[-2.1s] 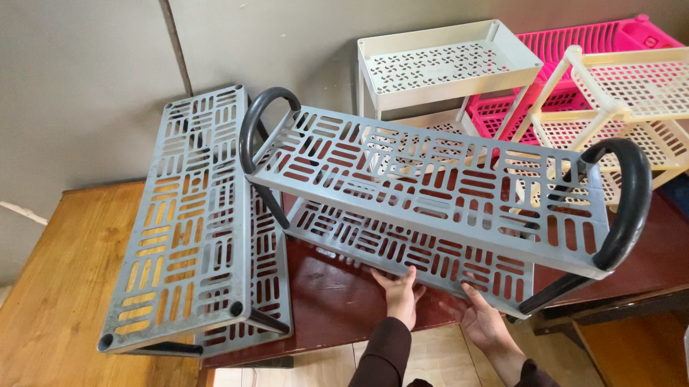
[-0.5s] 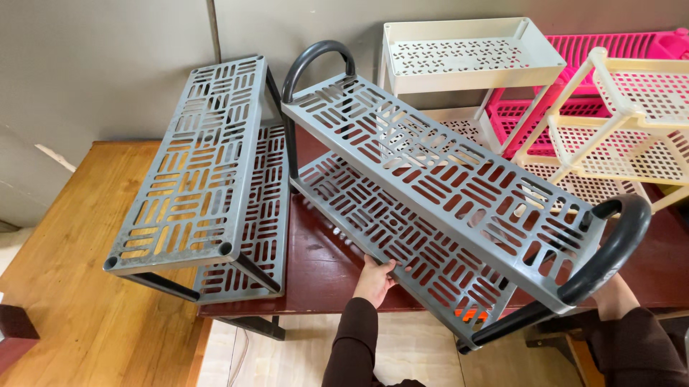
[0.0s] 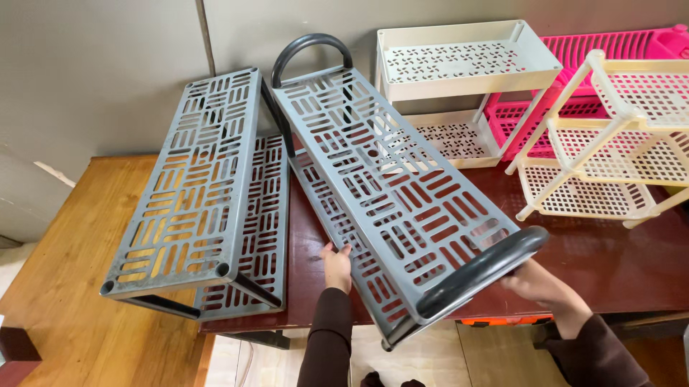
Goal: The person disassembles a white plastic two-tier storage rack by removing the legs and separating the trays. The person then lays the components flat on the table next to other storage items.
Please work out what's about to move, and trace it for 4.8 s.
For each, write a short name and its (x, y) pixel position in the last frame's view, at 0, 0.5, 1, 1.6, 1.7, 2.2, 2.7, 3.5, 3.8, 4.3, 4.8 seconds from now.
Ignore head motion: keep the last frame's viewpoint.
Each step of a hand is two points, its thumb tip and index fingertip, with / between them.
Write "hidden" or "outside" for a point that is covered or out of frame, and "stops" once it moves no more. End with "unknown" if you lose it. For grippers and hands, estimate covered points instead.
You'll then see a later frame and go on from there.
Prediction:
gray rack with black loop handles: (382, 183) (359, 175) (360, 166) (348, 155) (351, 150) (357, 150) (360, 150) (358, 151) (350, 153) (336, 159) (342, 159)
gray rack without handles: (199, 174) (199, 174) (199, 174) (199, 174) (199, 174) (201, 167) (209, 167) (212, 173) (229, 171) stops
left hand: (348, 246)/(334, 243) (324, 229)/(316, 226) (305, 222)/(320, 216) (288, 266)/(306, 262) (279, 282)/(298, 281) (145, 277)/(145, 293) (204, 266)/(167, 287) (194, 283)/(113, 305) (288, 295)/(266, 252) (280, 295)/(238, 286) (484, 324)/(497, 311)
right hand: (494, 277)/(486, 244) (446, 292)/(429, 270) (427, 294)/(418, 276) (409, 277)/(400, 258) (407, 274)/(402, 264) (413, 276)/(406, 267) (412, 274)/(406, 266) (433, 259)/(446, 187) (387, 242)/(379, 215) (374, 259)/(376, 209) (486, 271)/(489, 234)

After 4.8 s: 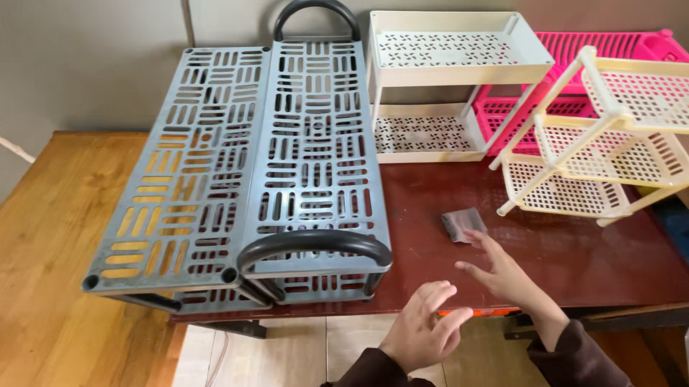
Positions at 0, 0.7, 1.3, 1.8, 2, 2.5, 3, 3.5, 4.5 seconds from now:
small gray cloth: (463, 224) (463, 224) (466, 226) (466, 221) (422, 227) (404, 237) stops
cream lattice tiered rack: (592, 153) (592, 153) (621, 149) (637, 148) (632, 153) (591, 172) (649, 150) (620, 157) (648, 133)
cream lattice tray: (646, 95) (646, 95) (685, 85) outside outside (671, 107) outside outside outside
left hand: (455, 323)/(467, 311) (484, 261)/(484, 229) (466, 255)/(461, 241) (466, 233)/(473, 222) (426, 234)/(427, 225) (509, 192)/(485, 169) (540, 162)/(524, 165) (530, 166)/(512, 171) (568, 153)/(543, 126)
right hand: (461, 268)/(467, 231) (529, 230)/(548, 209) (544, 190)/(564, 178) (572, 190)/(565, 175) (567, 197)/(560, 181) (507, 221)/(500, 201) (583, 183)/(587, 145) (551, 179)/(546, 150) (674, 137)/(688, 117)

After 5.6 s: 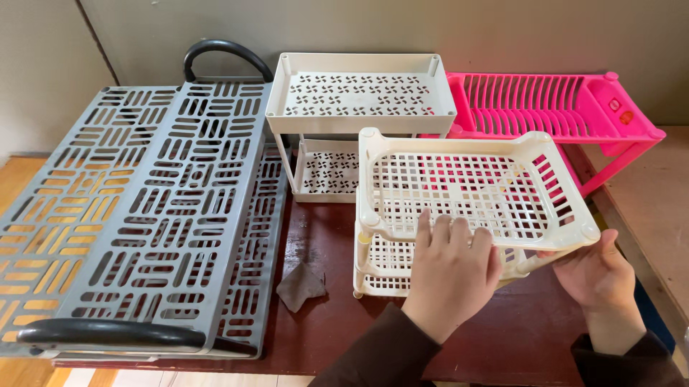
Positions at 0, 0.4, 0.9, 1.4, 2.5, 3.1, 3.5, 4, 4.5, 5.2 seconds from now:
cream lattice tiered rack: (447, 239) (447, 241) (445, 241) (458, 246) (433, 242) (440, 247) (433, 238) (434, 226) (438, 225) (450, 224)
cream lattice tray: (465, 191) (465, 191) (467, 189) (476, 191) (457, 200) (461, 201) (460, 195) (462, 180) (461, 175) (468, 168)
left hand: (494, 249)/(478, 241) (555, 252)/(534, 240) (553, 247)/(532, 240) (460, 210)/(443, 193) (365, 197)/(359, 192) (401, 203)/(420, 205) (431, 234)/(429, 214) (499, 231)/(453, 206) (409, 206)/(400, 199) (396, 231)/(390, 242)
right hand: (616, 231)/(555, 215) (619, 225)/(558, 228) (620, 226)/(556, 212) (584, 214)/(575, 202) (529, 210)/(568, 185) (523, 164)/(526, 140) (576, 172)/(559, 161) (589, 204)/(599, 188) (557, 232)/(550, 211) (606, 192)/(593, 176)

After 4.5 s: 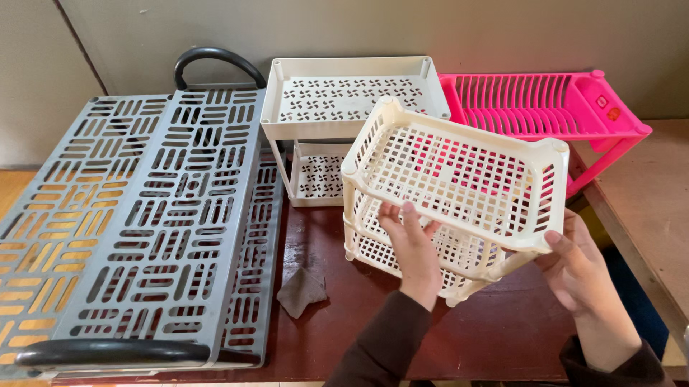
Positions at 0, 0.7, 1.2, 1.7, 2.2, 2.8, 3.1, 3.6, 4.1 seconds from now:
cream lattice tiered rack: (436, 226) (450, 224) (448, 222) (448, 222) (450, 221) (444, 226) (443, 222) stops
left hand: (406, 208)/(397, 201) (395, 234)/(389, 245) (371, 207)/(384, 213) (372, 208)/(390, 219) (375, 209)/(377, 206) (492, 235)/(500, 208) (510, 227)/(507, 207) (512, 221)/(508, 208) (512, 223)/(509, 195)
right hand: (553, 229)/(545, 208) (600, 187)/(586, 172) (401, 230)/(393, 192) (405, 215)/(390, 192) (410, 221)/(403, 195) (586, 200)/(584, 193) (588, 196)/(545, 190) (597, 198)/(542, 182) (607, 194)/(536, 187)

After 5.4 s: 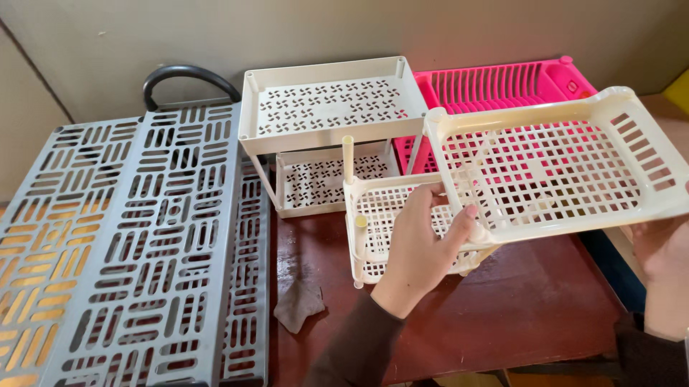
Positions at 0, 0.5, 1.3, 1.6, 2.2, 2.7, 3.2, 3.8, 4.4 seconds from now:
cream lattice tiered rack: (415, 220) (415, 220) (415, 220) (415, 220) (414, 231) (420, 235) (421, 236) (423, 233) (408, 232)
cream lattice tray: (549, 172) (652, 215) (569, 249) (555, 259) (526, 275) stops
cream plastic tube leg: (361, 239) (361, 239) (361, 239) (361, 239) (361, 239) (361, 239) (361, 239) (356, 252) (342, 253)
left hand: (475, 212)/(455, 192) (626, 294)/(577, 254) (562, 302)/(535, 285) (506, 294)/(495, 283) (433, 287)/(431, 283) (440, 289)/(439, 285) (410, 296)/(386, 292) (363, 264)/(352, 254) (352, 263)/(349, 241)
right hand: (682, 186)/(644, 168) outside (591, 279)/(601, 259) (584, 281)/(597, 266) (554, 269)/(554, 249) (527, 241)/(526, 225) (507, 246)/(501, 227) (529, 243)/(547, 230) (397, 276)/(401, 242)

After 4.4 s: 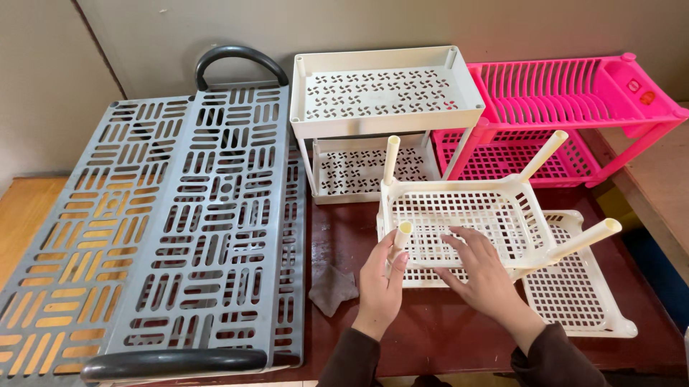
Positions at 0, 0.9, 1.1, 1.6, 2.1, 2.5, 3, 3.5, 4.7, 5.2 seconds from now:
cream plastic tube leg: (399, 243) (403, 237) (401, 235) (402, 238) (401, 237) (400, 235) (402, 234) (402, 231) (402, 225) (405, 218)
left hand: (402, 254)/(398, 232) (406, 248)/(398, 241) (407, 251)/(400, 228) (416, 250)/(396, 247) (401, 254)/(402, 239) (409, 250)/(388, 246) (405, 249)/(400, 234) (408, 248)/(407, 231) (419, 224)/(396, 229) (421, 244)/(403, 230)
right hand: (440, 271)/(447, 237) (425, 273)/(411, 236) (426, 272)/(412, 238) (424, 277)/(409, 238) (417, 276)/(413, 266) (414, 275)/(415, 264) (415, 274)/(416, 266) (413, 275)/(417, 266) (414, 272)/(416, 260) (415, 268)/(413, 243)

